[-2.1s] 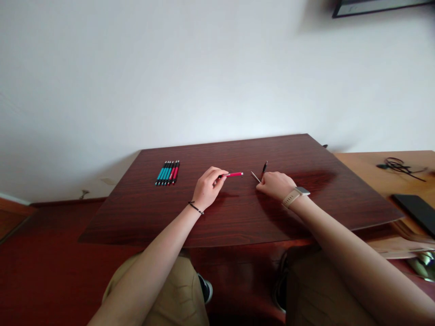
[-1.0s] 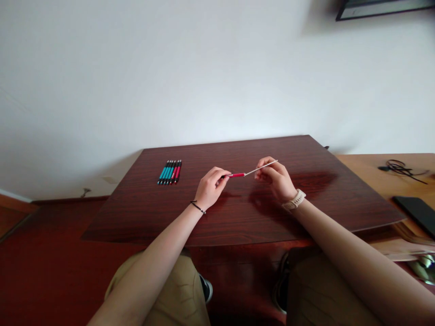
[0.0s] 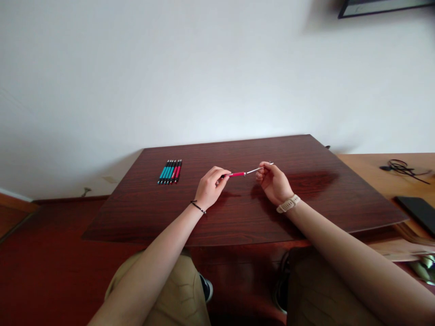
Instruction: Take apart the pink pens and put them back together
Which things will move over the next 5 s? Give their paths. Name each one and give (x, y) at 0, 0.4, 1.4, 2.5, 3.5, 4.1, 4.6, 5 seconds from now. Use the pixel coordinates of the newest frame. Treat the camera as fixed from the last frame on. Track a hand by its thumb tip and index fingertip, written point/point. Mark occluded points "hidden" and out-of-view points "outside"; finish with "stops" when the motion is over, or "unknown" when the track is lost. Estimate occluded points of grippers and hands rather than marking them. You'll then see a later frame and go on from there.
pink pen barrel: (234, 175) (234, 175) (233, 173) (236, 186) (240, 190) (243, 174) stops
white ink refill: (259, 168) (258, 169) (246, 172) hidden hidden (259, 167) stops
left hand: (228, 177)/(232, 175) (228, 177)/(232, 175) (228, 176)/(231, 175) (244, 186)/(248, 183) (247, 187)/(251, 185) (240, 182)/(240, 175) (231, 178)/(239, 171) (232, 180)/(238, 172)
right hand: (264, 163)/(263, 167) (263, 163)/(262, 167) (251, 171)/(243, 169) (244, 179)/(245, 180) (244, 179)/(240, 178) (257, 165)/(251, 170) stops

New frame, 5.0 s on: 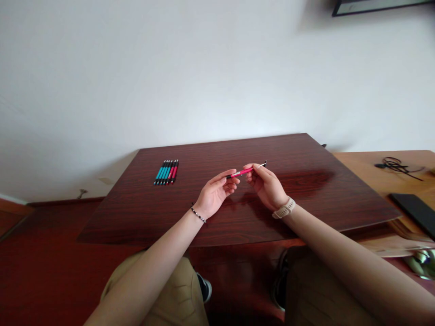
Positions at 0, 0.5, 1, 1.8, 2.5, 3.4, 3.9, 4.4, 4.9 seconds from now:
pink pen barrel: (241, 172) (236, 180) (234, 184) (223, 181) (225, 182) (222, 183) (226, 185) stops
white ink refill: (258, 166) (251, 172) (240, 176) (222, 168) (225, 169) (230, 174) (235, 175) (235, 175) (235, 178)
left hand: (228, 180)/(234, 172) (235, 183)/(241, 178) (238, 184)/(238, 192) (224, 173)/(232, 176) (228, 174)/(231, 181) (230, 179)/(234, 186) (232, 181)/(239, 183) stops
right hand: (255, 165)/(247, 168) (246, 173)/(235, 172) (238, 179)/(224, 177) (244, 179)/(240, 168) (242, 174)/(238, 163) (241, 167)/(243, 158) (243, 170)/(244, 158) (243, 170)/(245, 158) (240, 175)/(241, 160)

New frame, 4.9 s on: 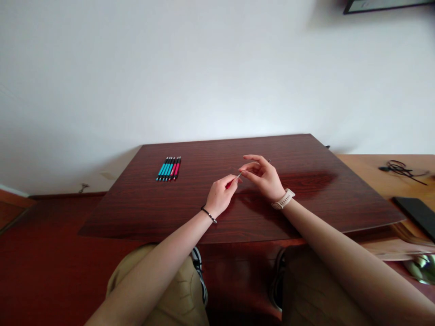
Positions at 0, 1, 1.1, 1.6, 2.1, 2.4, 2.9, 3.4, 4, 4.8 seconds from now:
pink pen barrel: (229, 184) (222, 176) (221, 176) (222, 176) (232, 181) (235, 182) stops
white ink refill: (238, 177) (222, 165) (222, 164) (223, 165) (239, 172) (243, 174) (243, 175) (243, 176) (242, 179) hidden
black pen grip with silver tip: (267, 165) (267, 165) (267, 165) (267, 165) (261, 160) (258, 162) (255, 165) (254, 166) (248, 172) (243, 174)
small metal pen spring: (240, 175) (223, 161) (223, 161) (224, 161) (241, 169) (246, 171) (246, 173) (245, 173) hidden hidden
left hand: (237, 180)/(243, 184) (227, 171)/(232, 174) (229, 174)/(231, 174) (230, 176)/(233, 176) (241, 179)/(244, 183) (242, 180)/(246, 186) (242, 181)/(246, 187) (243, 181)/(246, 187) (244, 182)/(247, 186) (244, 180)/(242, 188)
right hand: (243, 173)/(245, 158) (262, 162)/(271, 150) (260, 164)/(268, 153) (261, 165)/(260, 164) (256, 162)/(256, 153) (253, 164)/(254, 152) (251, 167)/(251, 151) (250, 169)/(249, 153) (245, 176)/(241, 161) (243, 181)/(238, 159)

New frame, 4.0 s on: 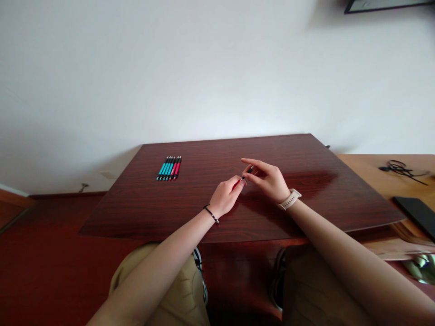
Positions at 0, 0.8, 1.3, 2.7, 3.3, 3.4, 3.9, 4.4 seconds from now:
left hand: (244, 182)/(247, 186) (244, 180)/(243, 188) (243, 180)/(242, 187) (242, 180)/(246, 181) (241, 180)/(244, 173) (241, 180)/(244, 173) (242, 181)/(244, 178) (242, 181)/(241, 186)
right hand: (245, 175)/(241, 160) (243, 181)/(238, 158) (249, 185)/(237, 160) (246, 179)/(238, 163) (242, 177)/(236, 173) (242, 177)/(236, 173) (242, 176)/(239, 173) (246, 172)/(244, 167)

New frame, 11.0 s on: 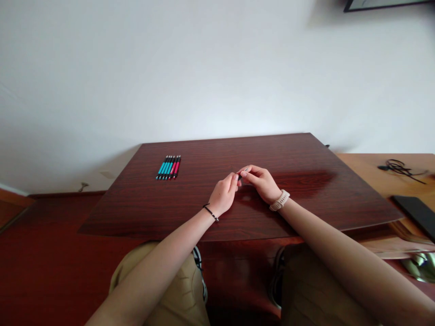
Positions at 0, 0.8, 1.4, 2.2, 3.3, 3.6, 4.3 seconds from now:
pink pen barrel: (235, 181) (234, 181) (234, 181) (235, 180) (247, 167) stops
black pen grip with silver tip: (240, 176) (240, 176) (240, 176) (242, 174) (260, 158) stops
right hand: (242, 173)/(239, 176) (242, 174)/(239, 174) (241, 174)/(240, 175) (244, 171)/(244, 173) (264, 154)/(262, 159) stops

